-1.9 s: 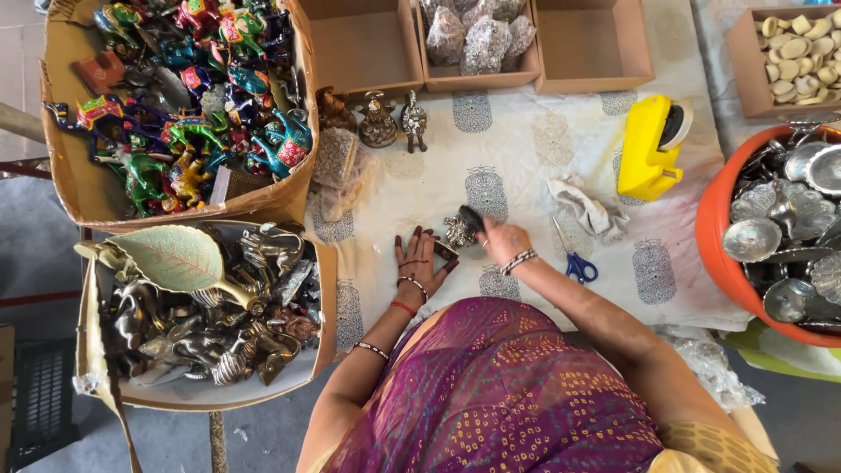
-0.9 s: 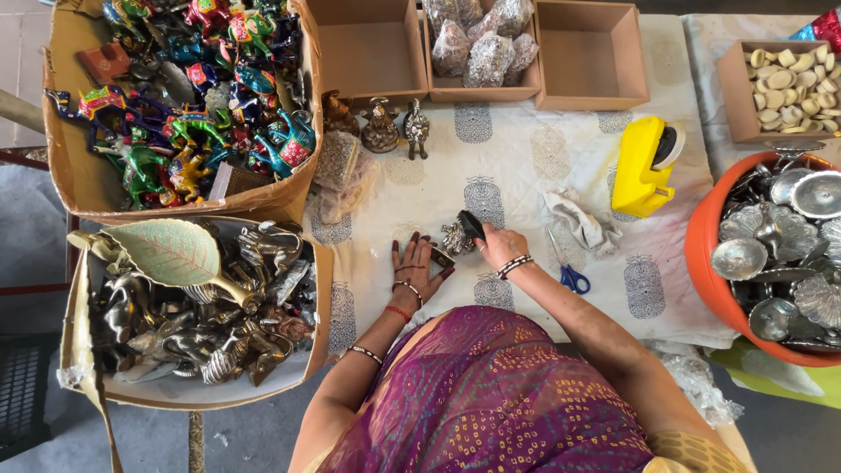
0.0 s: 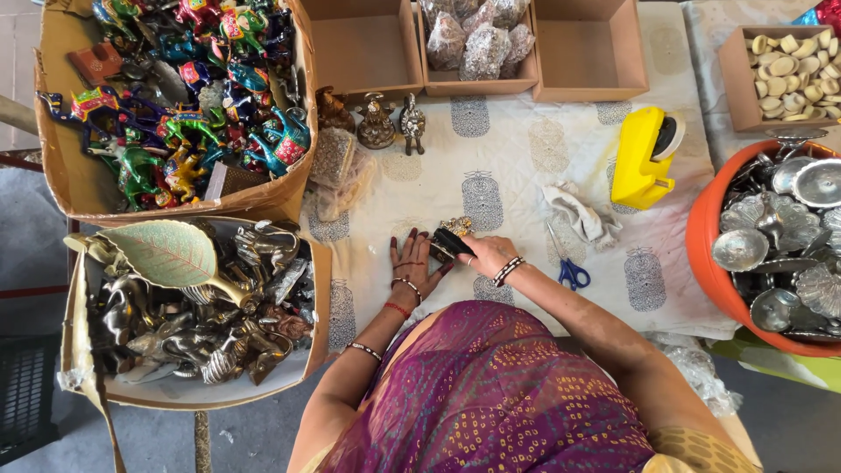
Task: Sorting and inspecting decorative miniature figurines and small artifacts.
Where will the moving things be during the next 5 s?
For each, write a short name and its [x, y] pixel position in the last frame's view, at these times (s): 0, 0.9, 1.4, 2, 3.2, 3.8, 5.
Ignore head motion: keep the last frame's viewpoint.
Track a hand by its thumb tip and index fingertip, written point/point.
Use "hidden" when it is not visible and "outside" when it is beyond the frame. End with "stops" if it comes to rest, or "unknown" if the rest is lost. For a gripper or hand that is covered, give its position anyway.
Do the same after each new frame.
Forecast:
black cleaning brush: [452, 243] [466, 223] [453, 242] [460, 229] [453, 238] [456, 222] [466, 226]
right hand: [462, 254]/[468, 241] [472, 236]/[483, 226] [462, 256]/[468, 240] [470, 243]/[479, 234] [459, 255]/[468, 238] [480, 220]/[474, 206] [655, 464]/outside

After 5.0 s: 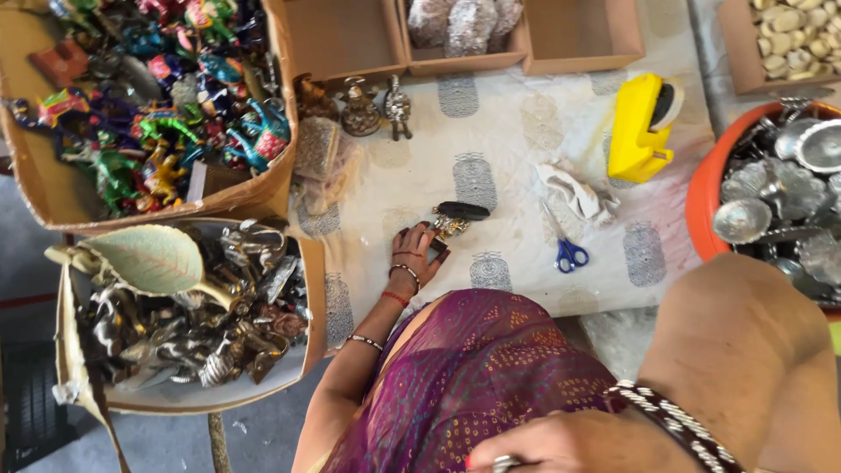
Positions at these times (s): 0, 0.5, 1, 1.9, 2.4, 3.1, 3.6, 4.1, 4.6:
black cleaning brush: [463, 210] [463, 210] [463, 210] [466, 201] [445, 213] [457, 211] [444, 227] [468, 209] [531, 170]

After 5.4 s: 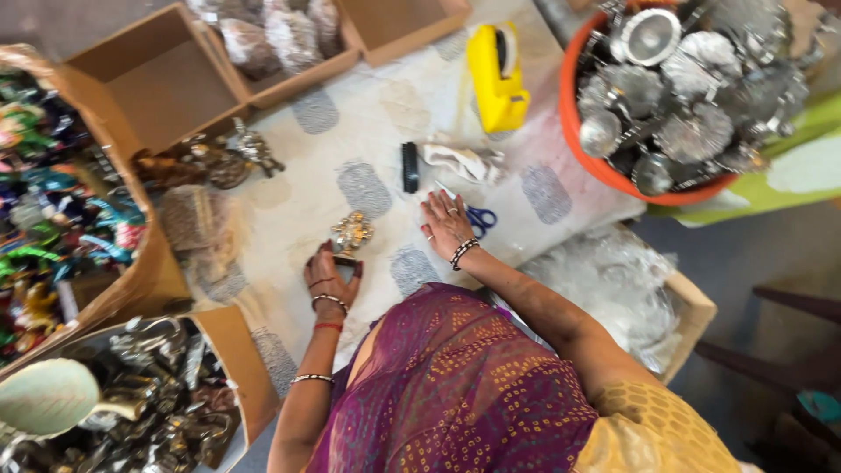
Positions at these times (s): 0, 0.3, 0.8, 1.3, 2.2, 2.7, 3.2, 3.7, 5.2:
clear bubble wrap sheet: hidden hidden hidden hidden [492, 266] [447, 291] [408, 299] [399, 321] [379, 302]
left hand: [360, 263]/[329, 242] [360, 264]/[319, 244] [354, 263]/[318, 249] [346, 272]/[321, 261] [442, 267]/[423, 240] [423, 294]/[417, 292] [398, 303]/[391, 288] [387, 320]/[383, 305] [373, 303]/[356, 267]
right hand: [425, 226]/[426, 202] [517, 230]/[519, 225] [592, 261]/[595, 260] [556, 250]/[555, 248] [518, 223]/[511, 229] [461, 229]/[456, 244] [397, 283]/[388, 257] [401, 312]/[408, 309] [408, 290]/[407, 283]

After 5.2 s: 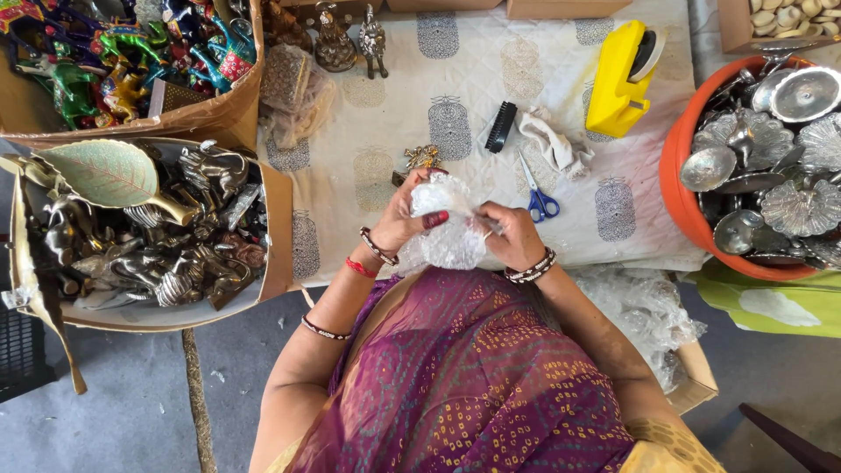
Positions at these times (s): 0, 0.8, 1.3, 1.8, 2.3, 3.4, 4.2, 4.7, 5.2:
small gold figurine with rectangular base: [419, 160] [419, 160] [419, 160] [419, 160] [419, 160] [419, 160] [419, 160] [419, 160] [440, 164]
clear bubble wrap sheet: [447, 226] [460, 231] [454, 238] [421, 234] [464, 209] [463, 216] [460, 186] [421, 264] [413, 244]
left hand: [446, 221]/[442, 181] [462, 228]/[463, 187] [437, 210]/[451, 196] [363, 170]/[362, 163] [398, 211]/[395, 195] [434, 211]/[427, 182] [352, 169]/[352, 149] [431, 241]/[433, 212] [398, 232]/[397, 234]
right hand: [476, 228]/[476, 222] [483, 212]/[483, 217] [455, 246]/[478, 250] [481, 211]/[478, 221] [558, 150]/[545, 165] [481, 191]/[482, 191] [540, 148]/[534, 159] [438, 186]/[444, 189] [432, 198]/[430, 173]

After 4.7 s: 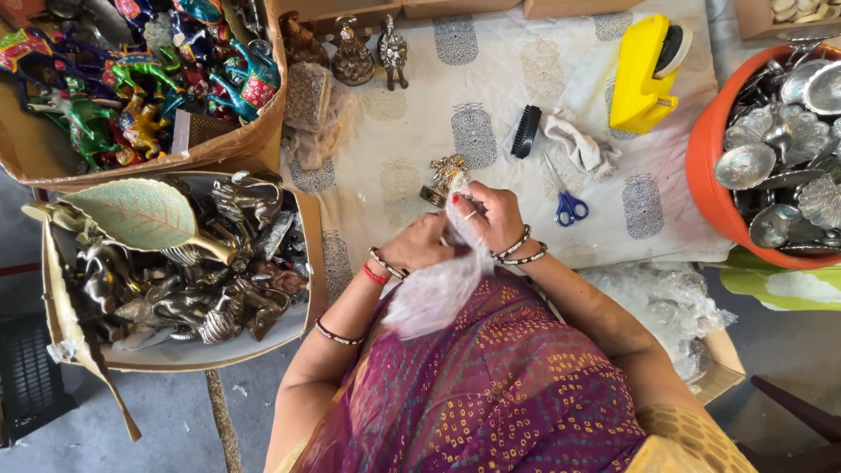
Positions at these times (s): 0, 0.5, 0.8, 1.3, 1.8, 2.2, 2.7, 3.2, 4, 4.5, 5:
black cleaning brush: [526, 131] [526, 131] [526, 131] [585, 117] stops
small gold figurine with rectangular base: [445, 176] [456, 171] [462, 165] [557, 135] [564, 134] stops
clear bubble wrap sheet: [444, 276] [429, 250] [438, 242] [414, 243] [429, 238] [448, 241] [483, 200] [493, 168] [450, 167] stops
left hand: [452, 251]/[451, 221] [413, 238]/[412, 240] [419, 237]/[414, 235] [408, 234]/[403, 234] [428, 208]/[438, 196] [454, 198]/[468, 198] [423, 185]/[445, 170] [415, 196]/[427, 188] [398, 210]/[398, 203] [455, 221]/[457, 186] [478, 229]/[464, 204]
right hand: [458, 198]/[464, 200] [449, 205]/[445, 180] [458, 191]/[453, 179] [557, 158]/[548, 143] [473, 197]/[477, 169] [486, 201]/[480, 173] [523, 147]/[521, 158] [532, 148]/[524, 150] [522, 159]/[518, 163] [511, 171]/[506, 173] [469, 199]/[462, 191]

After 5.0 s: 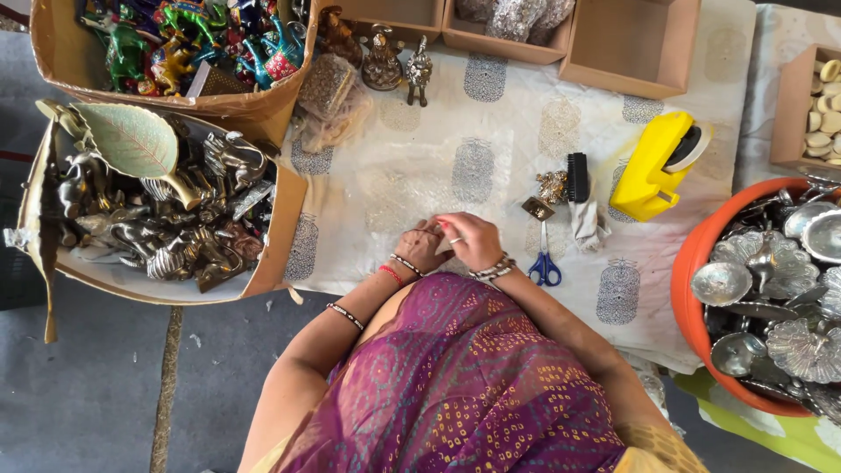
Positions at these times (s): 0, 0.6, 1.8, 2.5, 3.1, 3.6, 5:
clear bubble wrap sheet: [436, 187] [432, 188] [429, 185] [436, 197] [431, 208] [429, 206] [425, 201]
left hand: [450, 254]/[444, 227] [436, 221]/[432, 210] [432, 226]/[425, 185] [439, 226]/[426, 186] [466, 202]/[464, 174] [424, 163]/[418, 129] [382, 76]/[391, 67]
right hand: [446, 223]/[442, 214] [433, 225]/[433, 189] [412, 233]/[409, 200] [457, 173]/[460, 144] [464, 204]/[464, 162] [453, 195]/[459, 162] [454, 194]/[464, 161]

